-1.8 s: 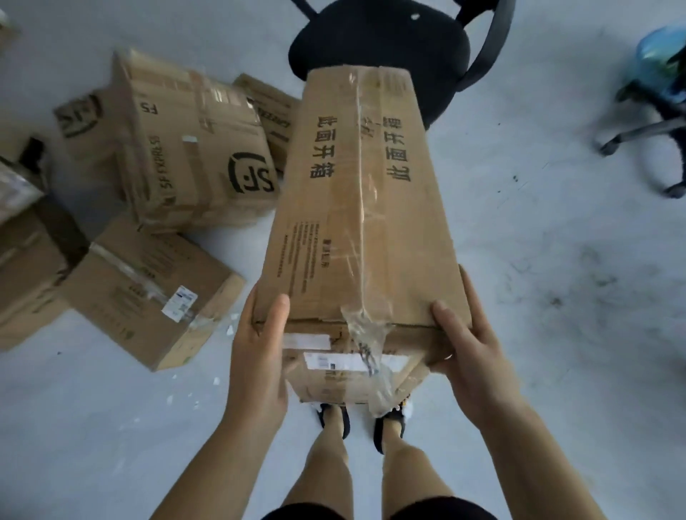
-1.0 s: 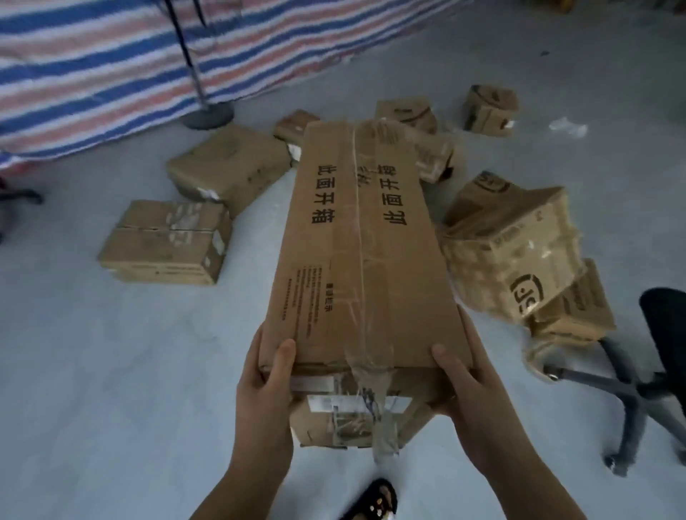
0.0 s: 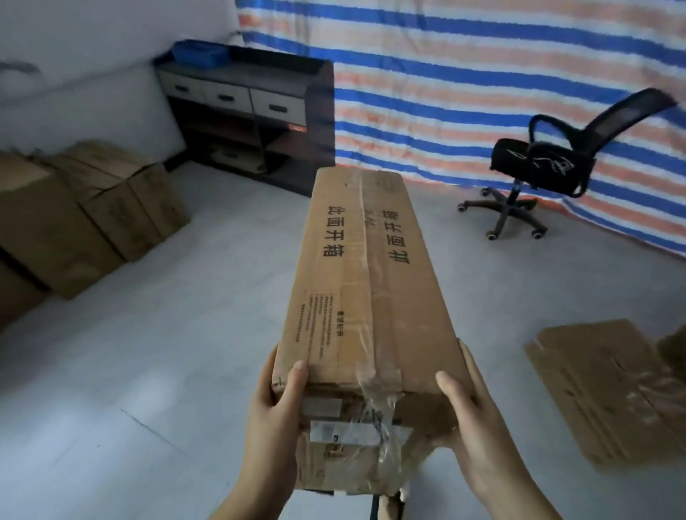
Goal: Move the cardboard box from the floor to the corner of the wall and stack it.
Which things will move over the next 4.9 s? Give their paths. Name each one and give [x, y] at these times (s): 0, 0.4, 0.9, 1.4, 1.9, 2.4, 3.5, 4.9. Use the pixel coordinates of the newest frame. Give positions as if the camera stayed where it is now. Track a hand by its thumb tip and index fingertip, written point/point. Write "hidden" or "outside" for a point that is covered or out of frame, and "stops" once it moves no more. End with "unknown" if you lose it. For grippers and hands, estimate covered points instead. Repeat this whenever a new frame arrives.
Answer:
long cardboard box with loose tape and handwriting: [367, 311] [316, 175] [240, 104] [220, 73] [190, 60] [162, 76] [146, 133] [139, 50]
left hand: [299, 358]/[295, 338] [282, 223]/[275, 216] [219, 135]/[214, 131] [207, 94]/[202, 90] [183, 78]/[177, 83] [161, 90]/[154, 96] [163, 159]/[167, 167] [158, 67]/[156, 64]
right hand: [439, 367]/[460, 334] [369, 208]/[376, 192] [286, 132]/[291, 120] [253, 86]/[257, 88] [215, 61]/[219, 67] [189, 83]/[189, 82] [182, 146]/[180, 145] [181, 50]/[190, 56]

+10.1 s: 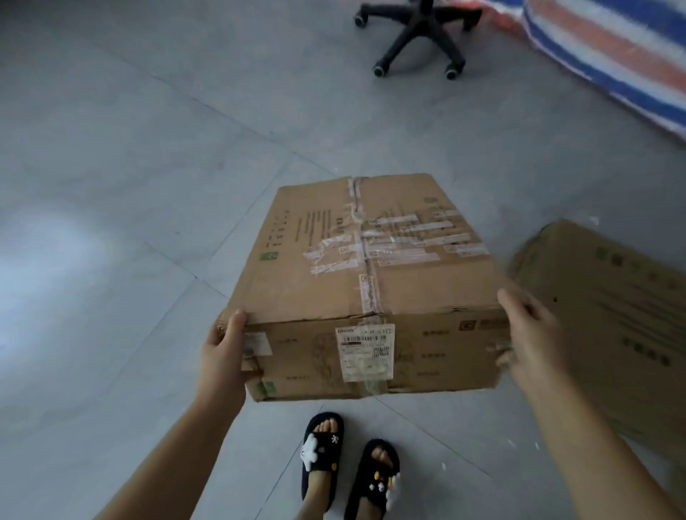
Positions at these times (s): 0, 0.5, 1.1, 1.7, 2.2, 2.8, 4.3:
wide cardboard box with white tape strips: [367, 281] [159, 291] outside outside outside outside outside
right hand: [500, 287]/[497, 287] [473, 309]/[466, 286] outside outside outside outside unknown

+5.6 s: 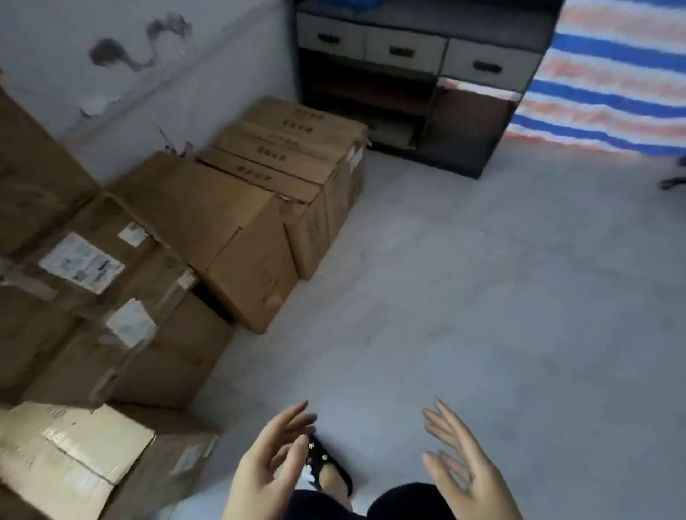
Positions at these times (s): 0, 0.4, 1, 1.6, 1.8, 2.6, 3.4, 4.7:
left hand: [305, 443]/[318, 413] outside/[653, 510] outside outside outside outside outside outside
right hand: [405, 468]/[424, 408] outside outside outside outside outside outside outside

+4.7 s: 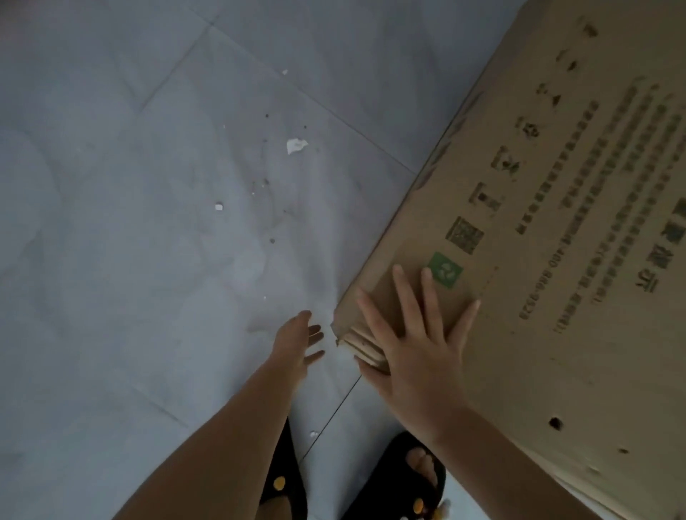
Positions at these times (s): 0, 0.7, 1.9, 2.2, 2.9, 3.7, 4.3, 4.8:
long cardboard box with printed text and green logo: [552, 257] [576, 213] hidden hidden hidden hidden hidden hidden
left hand: [311, 316]/[315, 318] [351, 267]/[372, 281] unknown
right hand: [356, 355]/[361, 287] [390, 295]/[387, 262] unknown

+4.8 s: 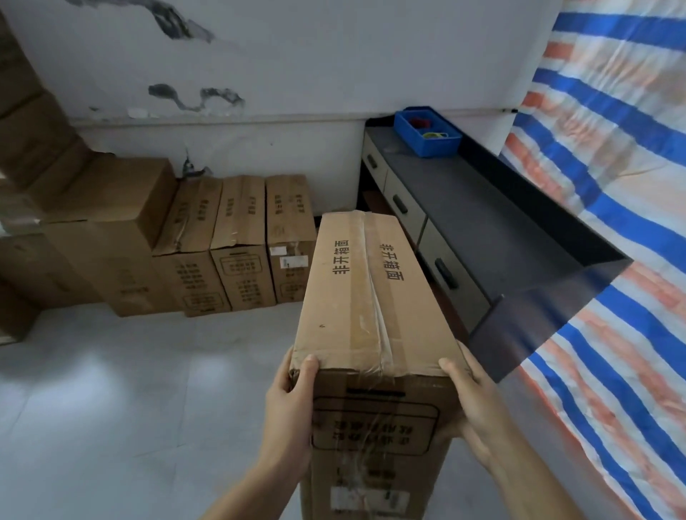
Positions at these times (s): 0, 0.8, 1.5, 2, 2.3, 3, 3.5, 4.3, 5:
long cardboard box with printed text and green logo: [370, 343] [357, 199] [336, 216] [332, 206] [332, 209] [332, 209] [332, 209] hidden hidden
left hand: [313, 352]/[316, 339] [333, 185]/[323, 189] [323, 237]/[320, 246] [323, 234]/[324, 242] [318, 206]/[315, 211] [338, 143]/[333, 137] [333, 162]/[338, 156] [310, 368]/[332, 365] outside
right hand: [438, 358]/[440, 337] [388, 181]/[387, 176] [364, 231]/[366, 230] [358, 225]/[361, 225] [349, 198]/[354, 196] [376, 137]/[379, 136] [360, 169]/[384, 175] [220, 459]/outside outside

